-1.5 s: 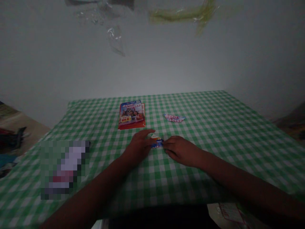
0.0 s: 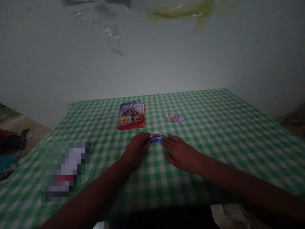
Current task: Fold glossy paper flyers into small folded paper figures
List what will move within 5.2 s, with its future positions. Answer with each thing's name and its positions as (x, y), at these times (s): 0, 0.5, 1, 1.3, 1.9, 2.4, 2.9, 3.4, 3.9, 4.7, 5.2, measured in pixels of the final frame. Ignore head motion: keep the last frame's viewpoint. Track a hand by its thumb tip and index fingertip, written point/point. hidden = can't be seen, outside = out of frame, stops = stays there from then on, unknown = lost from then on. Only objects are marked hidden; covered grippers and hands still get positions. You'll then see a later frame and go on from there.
folded red and blue glossy flyer: (156, 138) (157, 139) (157, 140) (157, 140) (157, 140) (157, 140) (156, 139) (157, 146) (157, 143) (161, 149) (159, 149)
left hand: (150, 142)/(152, 137) (148, 143)/(152, 141) (148, 146)/(152, 146) (148, 147)/(152, 148) (148, 146)/(147, 148) (148, 147)/(146, 150) (151, 148)/(148, 147) (156, 152)/(158, 141) (156, 148)/(158, 135) (155, 150)/(160, 144) (153, 152)/(160, 139)
right hand: (165, 156)/(161, 145) (166, 154)/(162, 146) (167, 152)/(163, 145) (167, 151)/(163, 145) (167, 152)/(163, 145) (167, 151)/(162, 144) (168, 150)/(162, 143) (167, 148)/(160, 145) (163, 145)/(161, 135) (164, 145)/(155, 137) (165, 146)/(160, 143)

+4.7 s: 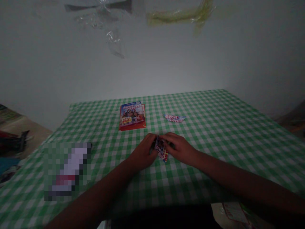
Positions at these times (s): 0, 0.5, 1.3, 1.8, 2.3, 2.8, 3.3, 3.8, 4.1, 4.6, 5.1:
left hand: (155, 149)/(161, 143) (154, 151)/(161, 139) (151, 153)/(163, 146) (158, 157)/(165, 148) (163, 158)/(168, 149) (162, 159)/(168, 149) (163, 156)/(165, 145) (161, 154)/(158, 138) (161, 148)/(158, 141) (158, 142)/(156, 145) (156, 141)/(156, 148)
right hand: (164, 145)/(155, 137) (166, 146)/(161, 143) (169, 146)/(162, 148) (167, 155)/(163, 146) (165, 154)/(164, 144) (169, 147)/(166, 144) (163, 153)/(163, 146) (165, 154)/(162, 146) (164, 147)/(165, 146) (164, 144)/(165, 145) (166, 144)/(166, 146)

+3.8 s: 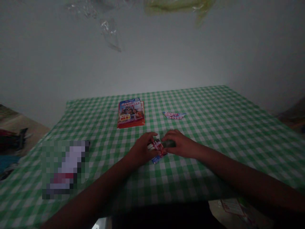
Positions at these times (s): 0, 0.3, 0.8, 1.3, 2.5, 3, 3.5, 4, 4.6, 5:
folded red and blue glossy flyer: (158, 149) (158, 144) (158, 149) (159, 148) (163, 151) (160, 146) (160, 146) (160, 144) (160, 146) (160, 142)
left hand: (160, 152)/(157, 136) (160, 146)/(156, 138) (157, 140)/(154, 143) (155, 139)/(154, 145) (157, 158)/(166, 149) (158, 154)/(163, 144) (155, 155)/(162, 142) (157, 150)/(161, 142) (156, 158)/(161, 141) (156, 145)/(159, 142)
right hand: (164, 152)/(161, 144) (163, 145)/(164, 143) (163, 142)/(164, 143) (165, 141)/(165, 143) (166, 142)/(165, 142) (162, 146)/(160, 144) (165, 148)/(161, 141) (164, 144)/(161, 141) (161, 153)/(161, 140) (166, 140)/(160, 134)

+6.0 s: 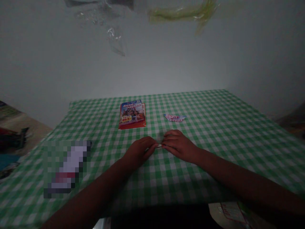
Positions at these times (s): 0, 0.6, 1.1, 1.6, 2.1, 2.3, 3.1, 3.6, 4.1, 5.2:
left hand: (156, 147)/(159, 148) (157, 145)/(157, 138) (155, 157)/(162, 145) (152, 155)/(161, 146) (157, 150)/(159, 148) (156, 150)/(159, 147) (154, 146)/(154, 146) (154, 146)/(155, 148) (154, 148)/(156, 148) (154, 144)/(154, 141)
right hand: (163, 148)/(161, 147) (162, 148)/(161, 139) (165, 156)/(158, 146) (170, 161)/(160, 147) (165, 147)/(163, 148) (165, 146)/(164, 148) (164, 143)/(168, 145) (163, 149)/(157, 144) (163, 154)/(156, 146) (161, 161)/(155, 145)

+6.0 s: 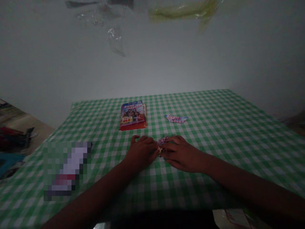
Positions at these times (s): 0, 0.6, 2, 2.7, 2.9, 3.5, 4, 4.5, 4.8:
left hand: (158, 151)/(159, 148) (159, 153)/(160, 148) (162, 156)/(162, 146) (161, 154)/(163, 146) (161, 155)/(162, 145) (156, 152)/(162, 146) (158, 153)/(163, 146) (161, 158)/(163, 147) (160, 158)/(162, 147)
right hand: (169, 162)/(160, 156) (167, 164)/(160, 158) (169, 156)/(162, 151) (170, 153)/(163, 149) (171, 144)/(166, 140) (161, 150)/(159, 140) (161, 152)/(162, 134) (166, 140)/(166, 129) (170, 132)/(168, 128)

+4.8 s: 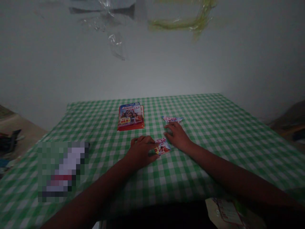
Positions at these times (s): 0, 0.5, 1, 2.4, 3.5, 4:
left hand: (156, 157)/(159, 146) (139, 132)/(141, 144) (151, 144)/(152, 135) (155, 148)/(156, 146) (150, 150)/(158, 148) (151, 153)/(158, 153)
right hand: (166, 132)/(164, 128) (166, 142)/(162, 137) (166, 165)/(157, 147) (160, 148)/(162, 144) (165, 145)/(161, 147) (165, 152)/(161, 154)

